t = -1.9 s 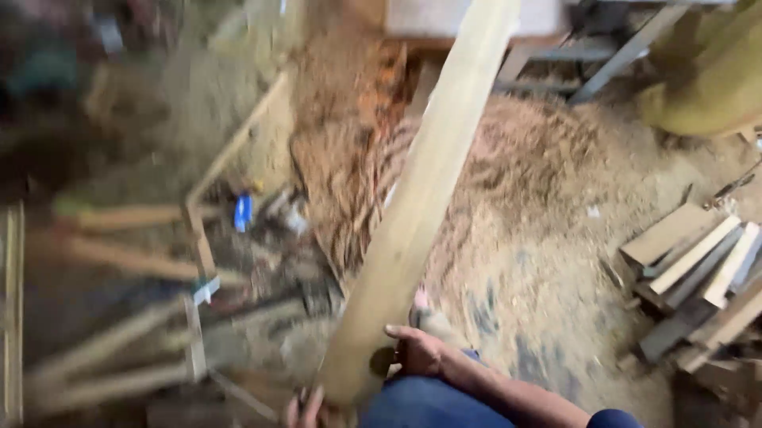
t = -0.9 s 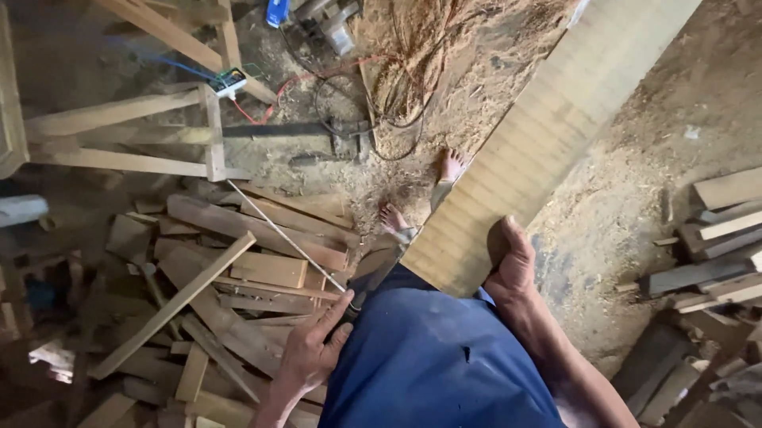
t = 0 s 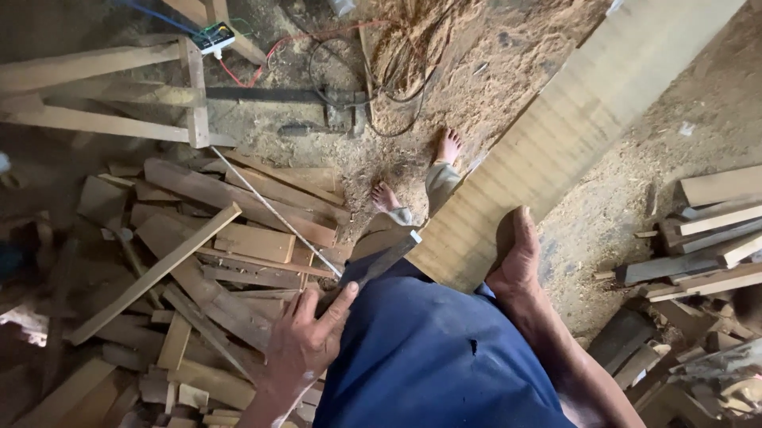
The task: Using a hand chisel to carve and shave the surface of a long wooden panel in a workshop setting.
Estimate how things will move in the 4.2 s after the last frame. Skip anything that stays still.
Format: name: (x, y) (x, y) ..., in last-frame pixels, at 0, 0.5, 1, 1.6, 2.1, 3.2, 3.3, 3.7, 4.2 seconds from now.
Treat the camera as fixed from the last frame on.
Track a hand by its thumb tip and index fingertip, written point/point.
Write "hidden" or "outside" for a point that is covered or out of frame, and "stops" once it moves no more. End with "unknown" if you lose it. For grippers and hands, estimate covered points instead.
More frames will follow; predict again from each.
long pale wooden plank: (577, 119) (583, 126) (577, 123) (591, 129) (574, 132) (595, 117) (598, 125) stops
metal hand chisel: (371, 269) (407, 239) (418, 229) (440, 217) (428, 229) (435, 222) (445, 210) (443, 231) (457, 220)
left hand: (336, 307)/(356, 285) (373, 289)/(379, 251) (386, 269)/(397, 243) (410, 252)/(425, 228) (404, 266)/(417, 239) (398, 251)/(411, 231) (414, 234)/(431, 213) (403, 262)/(418, 245) (419, 250)/(432, 231)
right hand: (523, 210)/(502, 198) (536, 214)/(503, 199) (526, 214)/(497, 198) (529, 190)/(497, 190) (525, 194)/(494, 194) (538, 218)/(521, 209) (540, 232)/(523, 226) (544, 224)/(523, 217) (549, 225)/(524, 215)

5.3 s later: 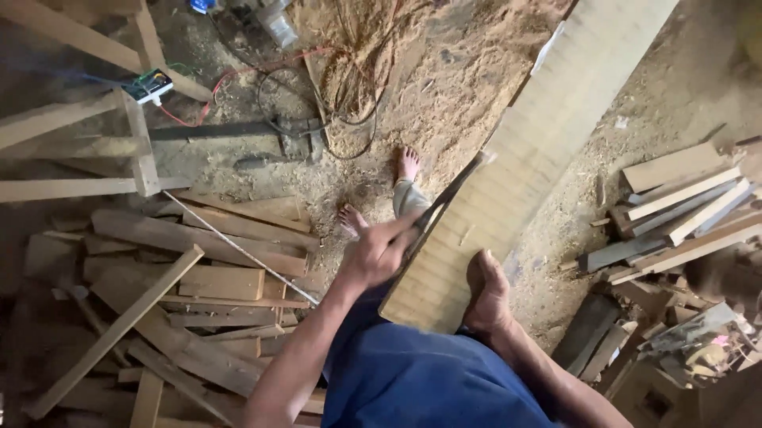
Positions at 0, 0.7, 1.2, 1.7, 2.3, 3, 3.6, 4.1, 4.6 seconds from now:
long pale wooden plank: (533, 143) (528, 142) (531, 147) (523, 149) (517, 143) (523, 140) (540, 136) (551, 124) (530, 137)
metal hand chisel: (443, 199) (436, 198) (463, 159) (453, 157) (440, 168) (479, 118) (510, 97) (523, 87) (510, 98)
left hand: (416, 236)/(428, 220) (411, 233)/(417, 215) (441, 190)/(449, 171) (418, 188)/(435, 165) (407, 214)/(423, 188) (450, 161)/(456, 130) (483, 120)/(496, 94) (496, 110)/(506, 82) (477, 139)/(492, 105)
right hand: (489, 247)/(470, 246) (479, 251)/(460, 250) (478, 249)/(459, 249) (471, 245)/(448, 245) (459, 230)/(444, 235) (469, 253)/(439, 249) (479, 260)/(443, 254) (484, 259)/(451, 254) (474, 258)/(454, 252)

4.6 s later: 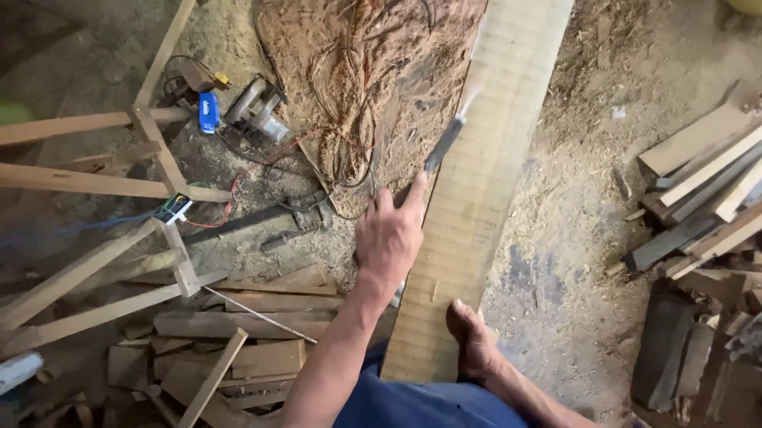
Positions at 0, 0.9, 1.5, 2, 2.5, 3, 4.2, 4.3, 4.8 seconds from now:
long pale wooden plank: (480, 178) (482, 173) (490, 167) (510, 154) (512, 153) (513, 151) (500, 140) (491, 142) (484, 149)
metal hand chisel: (433, 160) (426, 167) (439, 173) (466, 131) (477, 117) (482, 106) (461, 93) (464, 55) (344, 292)
left hand: (415, 201)/(420, 170) (405, 212)/(412, 182) (424, 203)/(429, 181) (454, 157)/(455, 134) (466, 143)/(468, 120) (471, 119)/(473, 101) (439, 129)/(457, 99) (449, 95)/(457, 62) (360, 306)/(340, 284)
right hand: (456, 305)/(441, 300) (452, 300)/(434, 279) (460, 306)/(435, 300) (481, 307)/(462, 303) (485, 309)/(465, 306) (486, 311)/(481, 311) (476, 299)/(461, 287) (479, 300)/(471, 280) (444, 294)/(420, 292)

